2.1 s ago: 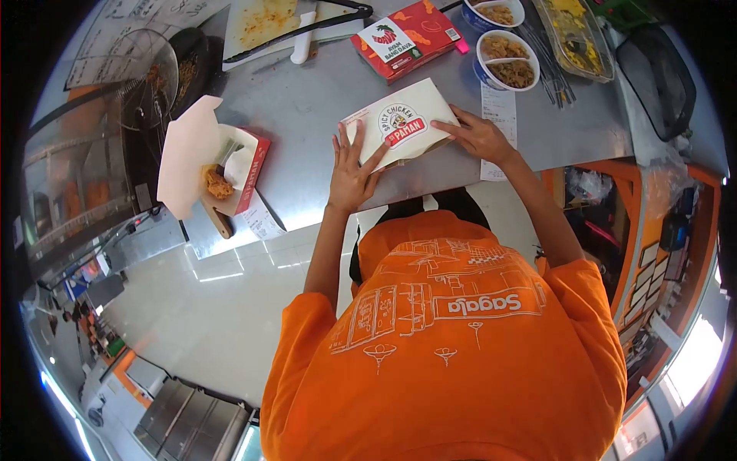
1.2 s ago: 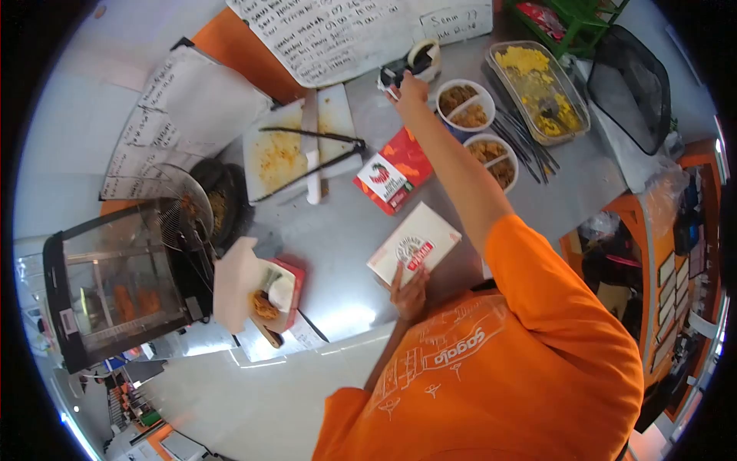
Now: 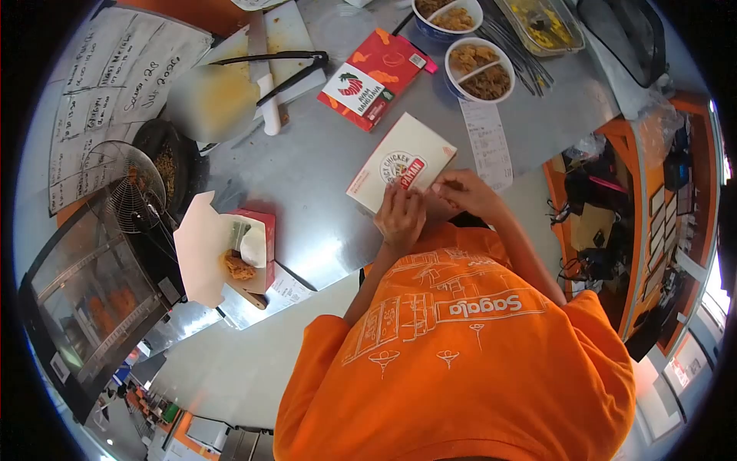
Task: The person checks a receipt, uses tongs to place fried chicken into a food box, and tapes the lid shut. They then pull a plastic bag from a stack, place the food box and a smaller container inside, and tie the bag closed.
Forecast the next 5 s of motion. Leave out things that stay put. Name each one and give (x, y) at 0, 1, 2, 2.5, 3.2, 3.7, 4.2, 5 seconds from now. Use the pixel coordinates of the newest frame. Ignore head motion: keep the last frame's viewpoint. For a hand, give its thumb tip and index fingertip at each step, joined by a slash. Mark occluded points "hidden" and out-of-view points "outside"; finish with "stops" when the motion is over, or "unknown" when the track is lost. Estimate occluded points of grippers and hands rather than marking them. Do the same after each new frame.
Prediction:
black mesh food cover: (623, 37) (623, 37) (650, 46) (665, 187) (562, 150) hidden hidden hidden
left hand: (422, 193)/(415, 193) (419, 195)/(419, 184) (606, 23)/(606, 32) (639, 159)/(642, 168) (502, 211)/(497, 211) (630, 130)/(627, 135) (615, 49)/(614, 34) (607, 48)/(610, 32)
right hand: (433, 187)/(436, 193) (430, 185)/(433, 185) (687, 121)/(678, 115) (654, 258)/(655, 266) (536, 163)/(543, 163) (602, 148)/(597, 149) (608, 27)/(611, 26) (607, 34)/(611, 32)

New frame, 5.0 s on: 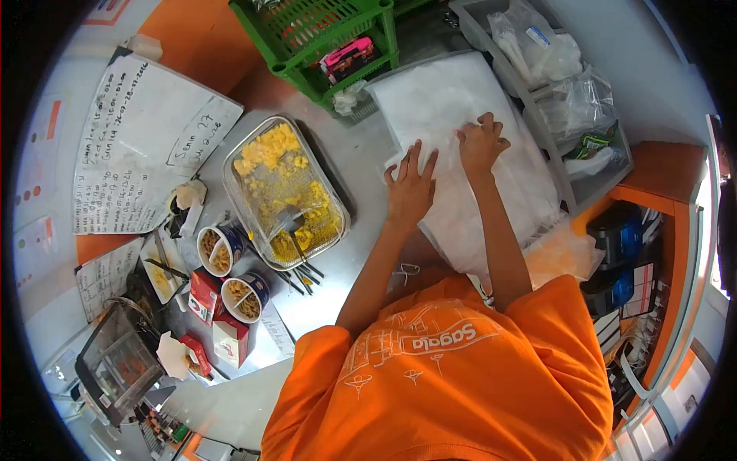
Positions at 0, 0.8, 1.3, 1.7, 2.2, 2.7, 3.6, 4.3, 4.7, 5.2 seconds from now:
clear plastic carrier bag: (466, 161) (464, 166) (574, 121) (465, 228) (345, 355) (359, 323) (358, 306) (350, 320) (358, 337) (357, 360)
left hand: (431, 182)/(436, 151) (441, 190)/(440, 160) (474, 186)/(446, 119) (296, 331)/(361, 266) (284, 442)/(282, 403) (322, 360)/(322, 353) (321, 340)/(324, 337) (341, 354)/(341, 350) (331, 364)/(333, 363) (312, 384)/(306, 381)
right hand: (456, 137)/(468, 128) (472, 135)/(470, 139) unknown

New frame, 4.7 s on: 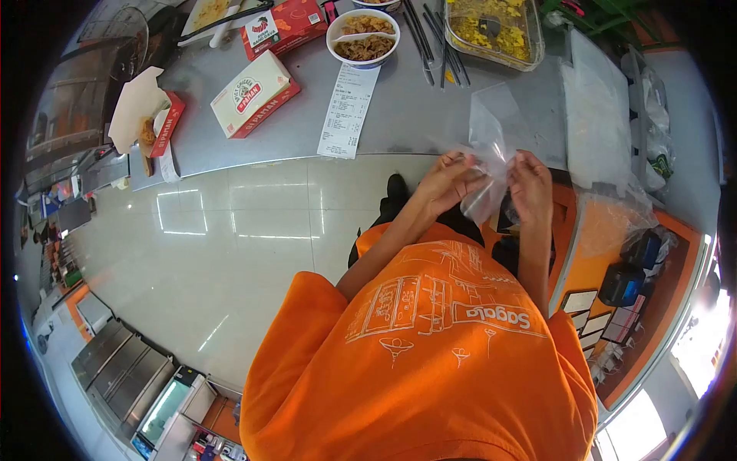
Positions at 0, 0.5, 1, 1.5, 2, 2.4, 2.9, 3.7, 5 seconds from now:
clear plastic carrier bag: (489, 156) (526, 162) (595, 146) (620, 146) (614, 115) (589, 128) (599, 115) stops
thin clear plastic glove: hidden hidden hidden hidden (660, 120) (660, 120) (678, 123) (663, 120) (664, 120)
left hand: (466, 151)/(470, 153) (503, 125)/(490, 119) (599, 206)/(596, 191) (605, 129)/(600, 123) (612, 79)/(604, 70) (583, 82)/(572, 81) (597, 80)/(587, 69) (601, 84)/(588, 73) (599, 86)/(585, 74)
right hand: (520, 154)/(514, 152) (560, 163)/(573, 160) (619, 106)/(624, 105) (647, 113)/(643, 113) (644, 130)/(650, 126) (671, 119)/(673, 116) (685, 123)/(684, 120) (670, 120)/(668, 115) (671, 117)/(670, 116)

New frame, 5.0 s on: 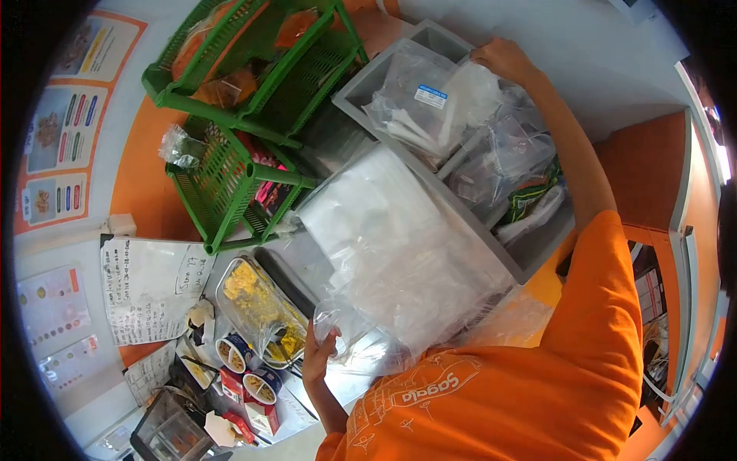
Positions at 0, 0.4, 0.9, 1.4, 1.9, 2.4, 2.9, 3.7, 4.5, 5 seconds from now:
white and red chicken box: (261, 416) (261, 416) (261, 416) (261, 416) (261, 416) (261, 416) (253, 419) (269, 442) (261, 429) (261, 429)
clear plastic carrier bag: (378, 309) (374, 314) (363, 342) (338, 382) (305, 433) outside (257, 455) (270, 434) (263, 436) (264, 439)
thin clear plastic glove: (474, 90) (475, 86) (519, 31) (335, 365) (305, 417) (271, 460) (260, 444) hidden hidden hidden
left hand: (333, 332)/(325, 316) (331, 337)/(325, 324) (335, 355)/(308, 337) (325, 395)/(315, 386) (306, 447)/(292, 444) outside outside/(245, 456) (262, 445)/(258, 440) outside/(241, 460) outside/(249, 456)
right hand: (477, 60)/(475, 57) (480, 53)/(471, 44) (567, 32)/(562, 22) (351, 382)/(341, 376) (306, 420)/(297, 413) outside (262, 431)/(242, 427) (275, 448)/(259, 448) (236, 428)/(227, 424) (242, 400)/(219, 397)

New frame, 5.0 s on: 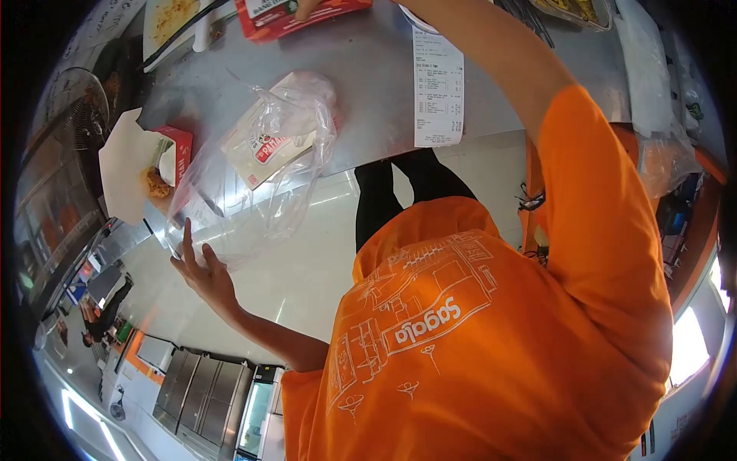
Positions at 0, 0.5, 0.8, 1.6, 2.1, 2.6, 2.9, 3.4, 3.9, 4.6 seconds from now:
red food box with rooster label: (297, 14) (195, 222) (253, 165) (261, 145) (256, 131) (248, 131) (249, 136) (237, 158) (240, 154) (259, 147)
clear plastic carrier bag: (259, 167) (270, 139) (248, 160) (248, 152) (260, 127) (259, 127) (248, 140) (249, 159) (248, 161) (248, 165)
left hand: (202, 251)/(187, 222) (174, 258)/(163, 240) (181, 252)/(153, 249) (185, 248)/(176, 219) (281, 170)/(246, 112) (257, 179)/(223, 150) (170, 226)/(152, 218) (158, 284)/(143, 285) (161, 239)/(148, 236) (142, 228)/(125, 220)
right hand: (307, 20)/outside (217, 260)/(161, 266) (255, 205)/(206, 203) (259, 179)/(252, 177) (312, 99)/(311, 89) (228, 142)/(225, 132) (219, 208)/(217, 199) (208, 237)/(201, 227) (204, 193)/(193, 213) (272, 87)/(288, 83)

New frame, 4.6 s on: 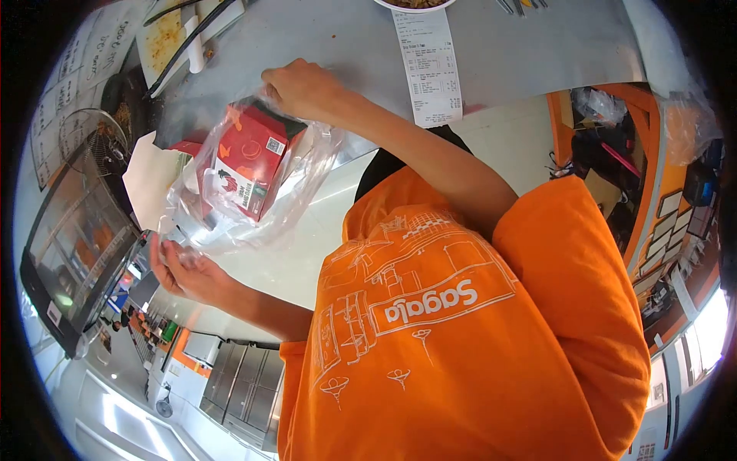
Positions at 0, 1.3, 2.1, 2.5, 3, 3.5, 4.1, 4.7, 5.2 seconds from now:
white and red chicken box: (294, 112) (294, 112) (226, 133) (205, 142) (202, 119) (222, 103) hidden hidden (234, 201)
red food box with rooster label: (248, 163) (245, 146) (230, 141) (248, 109) (219, 100) (237, 73) (234, 58) (334, 115) (240, 159)
clear plastic carrier bag: (251, 173) (274, 101) (224, 132) (248, 112) (227, 118) (243, 103) (309, 95) (323, 117) (245, 169)
left hand: (166, 241)/(151, 236) (239, 183)/(226, 167) (225, 199)/(193, 181) (231, 141)/(221, 112) (197, 164)/(189, 115) (281, 100)/(297, 78) (262, 148)/(274, 134) (257, 146)/(238, 140) (240, 160)/(228, 153)
right hand: (262, 98)/(278, 90) (160, 230)/(127, 191) (288, 139)/(232, 66) (265, 120)/(250, 80) (272, 117)/(254, 92) (225, 148)/(209, 155) (349, 39)/outside (341, 108)/(337, 97) outside

